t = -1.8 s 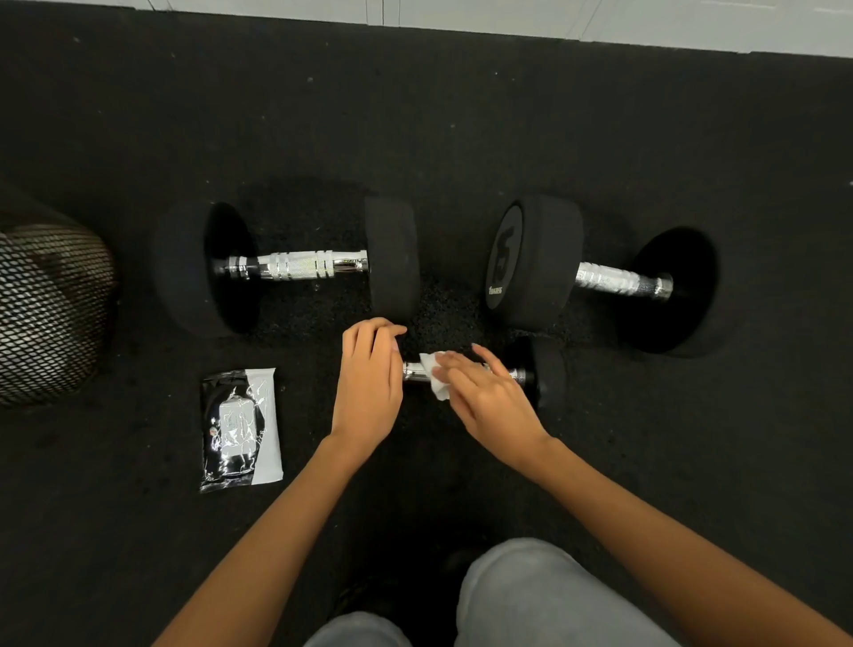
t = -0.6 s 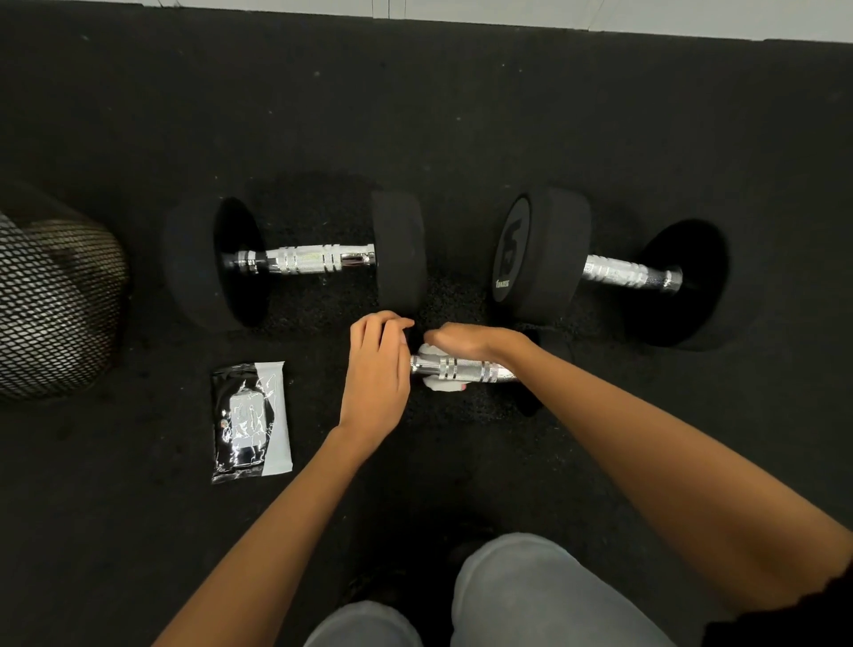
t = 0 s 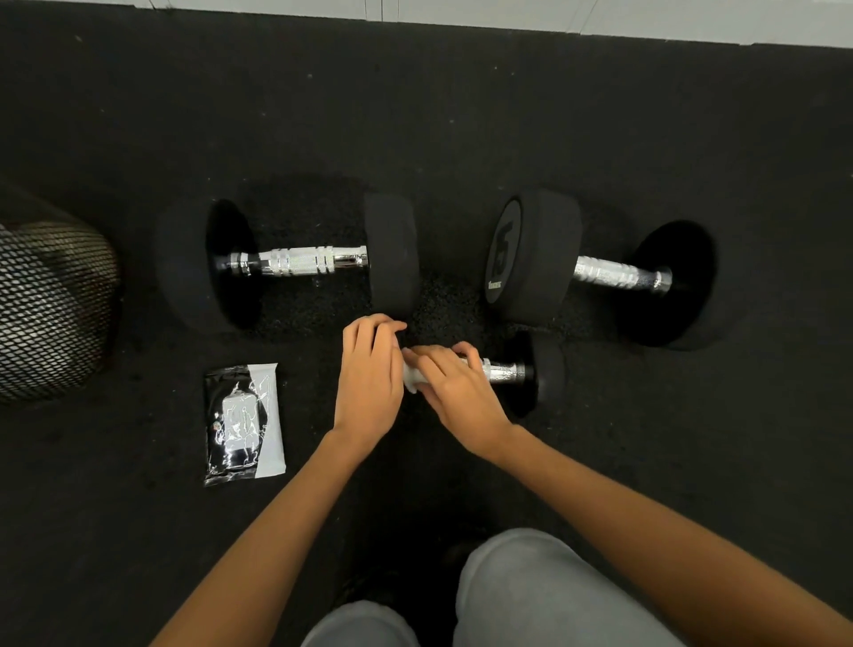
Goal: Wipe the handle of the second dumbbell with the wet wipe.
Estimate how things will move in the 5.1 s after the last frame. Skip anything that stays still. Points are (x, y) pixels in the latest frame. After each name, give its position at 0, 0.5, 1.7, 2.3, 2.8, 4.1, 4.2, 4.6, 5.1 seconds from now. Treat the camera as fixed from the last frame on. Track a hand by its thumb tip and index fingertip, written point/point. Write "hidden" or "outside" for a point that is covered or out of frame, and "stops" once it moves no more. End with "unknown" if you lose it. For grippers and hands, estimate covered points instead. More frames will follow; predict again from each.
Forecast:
white wet wipe: (413, 376) (412, 366) (419, 372) (415, 368) (419, 369) (409, 362) (421, 365) (421, 356) (441, 355)
right hand: (422, 390)/(406, 355) (418, 380)/(403, 358) (430, 387)/(414, 353) (429, 392)/(410, 356) (432, 398)/(416, 377) (420, 380)/(410, 354) (435, 382)/(424, 358) (432, 347)/(428, 357) (447, 343)/(455, 364)

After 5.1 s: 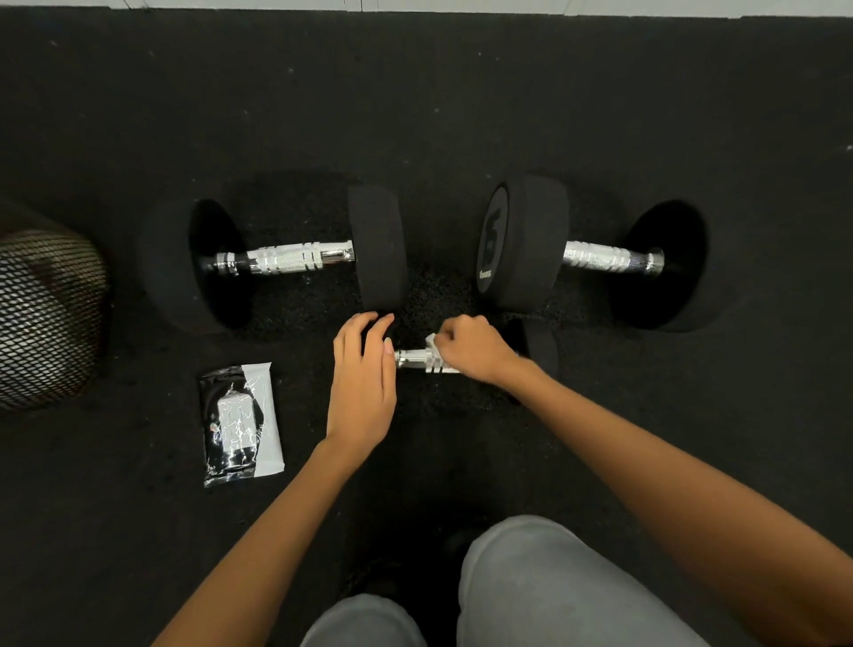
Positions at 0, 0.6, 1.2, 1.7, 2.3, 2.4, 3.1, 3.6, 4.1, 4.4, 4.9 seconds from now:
white wet wipe: (435, 347) (410, 352) (444, 361) (452, 356) (453, 363) (457, 367) (474, 358) (476, 354) (503, 357) (485, 350) (497, 358)
left hand: (386, 341)/(388, 318) (387, 342)/(388, 318) (387, 342)/(388, 318) (386, 342)/(388, 318) (384, 350)/(389, 316) (406, 361)/(422, 322) (460, 357)/(466, 343) (466, 357)/(467, 334) (494, 363)/(492, 343) (482, 345)/(474, 346) (491, 361)/(490, 346)
right hand: (440, 335)/(448, 356) (409, 339)/(412, 357) (456, 370)/(449, 355) (466, 366)/(455, 346) (470, 379)/(452, 361) (477, 385)/(458, 369) (536, 324)/(530, 319) (544, 332)/(526, 321) stops

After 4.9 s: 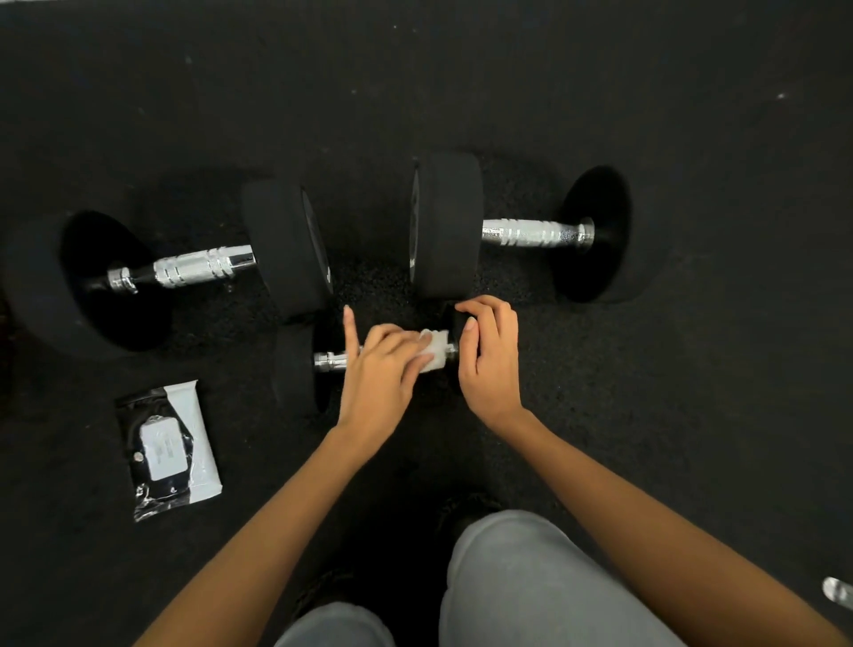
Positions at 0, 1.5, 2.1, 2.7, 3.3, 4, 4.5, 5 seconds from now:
white wet wipe: (432, 350) (435, 357) (428, 349) (437, 341) (445, 341) (435, 345) (402, 349) (432, 350)
left hand: (425, 353)/(425, 337) (406, 364)/(422, 353) (422, 350)/(415, 335) (427, 329)/(430, 338) (438, 337)/(447, 338) (425, 371)/(439, 348) (398, 362)/(406, 348) (431, 377)/(444, 359)

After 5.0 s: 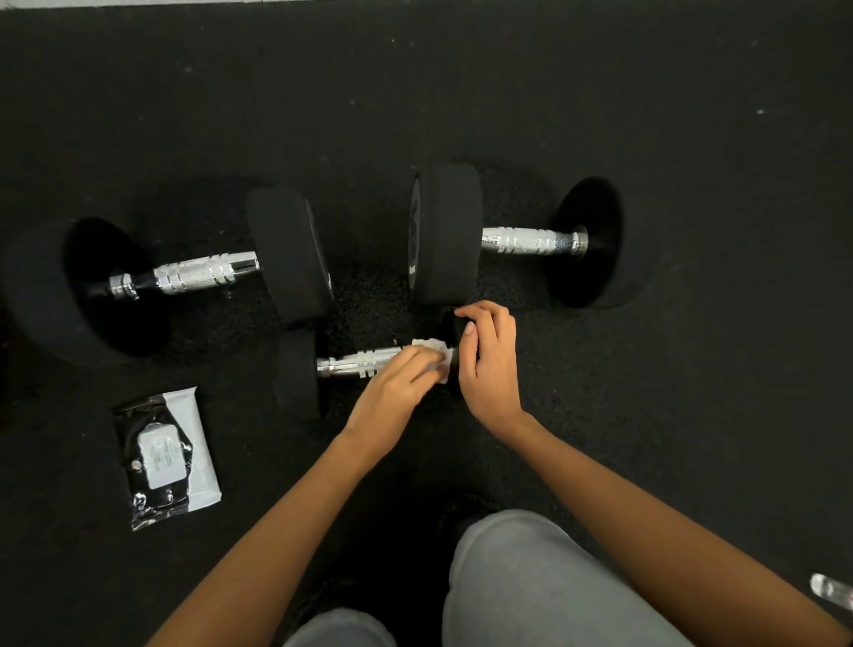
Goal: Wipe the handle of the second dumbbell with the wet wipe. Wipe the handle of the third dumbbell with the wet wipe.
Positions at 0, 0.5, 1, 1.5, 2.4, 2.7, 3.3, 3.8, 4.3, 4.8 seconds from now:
white wet wipe: (432, 355) (404, 357) (419, 355) (425, 341) (443, 363) (413, 362) (421, 369) (456, 310) (534, 239) (510, 238)
left hand: (431, 382)/(444, 364) (401, 343)/(398, 318) (414, 359)/(413, 339) (418, 327)/(412, 336) (426, 379)/(443, 349) (394, 385)/(410, 351) (403, 387)/(427, 368) (435, 280)/(452, 288) (511, 213)/(520, 206) (485, 173)/(478, 155)
right hand: (473, 323)/(459, 312) (472, 323)/(458, 312) (473, 323)/(458, 312) (472, 323)/(458, 312) (472, 322)/(459, 313) (471, 324)/(460, 313) (470, 324)/(458, 312) (500, 296)/(473, 278) (536, 250)/(558, 229) (523, 250)/(515, 221)

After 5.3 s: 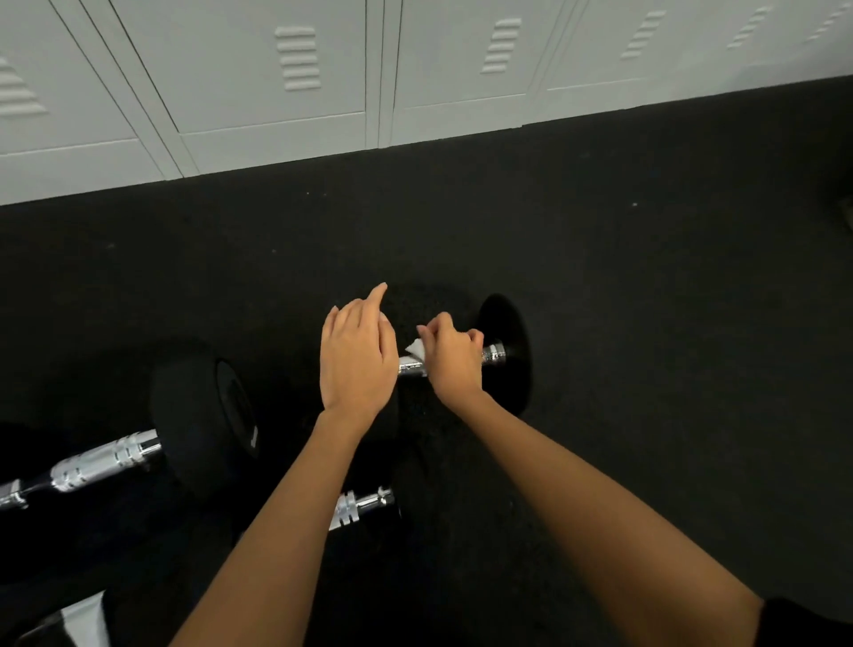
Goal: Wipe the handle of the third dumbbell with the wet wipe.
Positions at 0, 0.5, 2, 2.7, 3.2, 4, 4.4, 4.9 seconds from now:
white wet wipe: (417, 351) (412, 368) (410, 383) (409, 364) (421, 371) (407, 355) (430, 349) (424, 378)
right hand: (423, 323)/(429, 330) (424, 375)/(413, 345) (397, 333)/(412, 360) (406, 385)/(398, 369) (429, 383)/(421, 375) (418, 352)/(408, 348) (442, 334)/(441, 355) (403, 335)/(414, 353)

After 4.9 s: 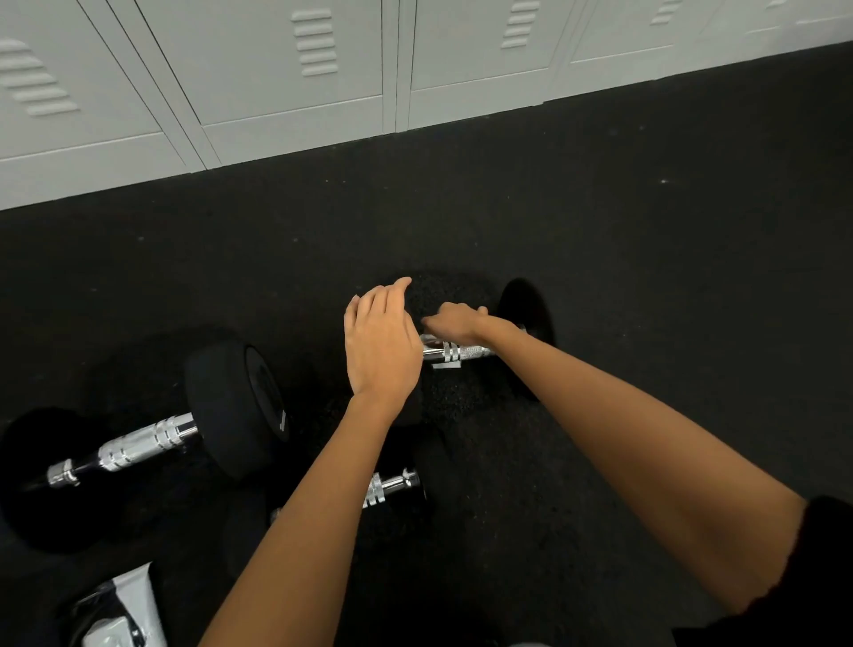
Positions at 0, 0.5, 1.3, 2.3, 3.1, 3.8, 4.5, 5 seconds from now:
white wet wipe: (446, 363) (437, 351) (465, 345) (433, 358) (436, 345) (437, 344) (432, 370) (427, 347)
right hand: (425, 321)/(435, 339) (424, 355)/(415, 338) (478, 352)/(466, 332) (443, 366)/(429, 345) (422, 337)/(418, 333) (425, 348)/(417, 339) (418, 329)/(427, 347) (422, 367)/(413, 337)

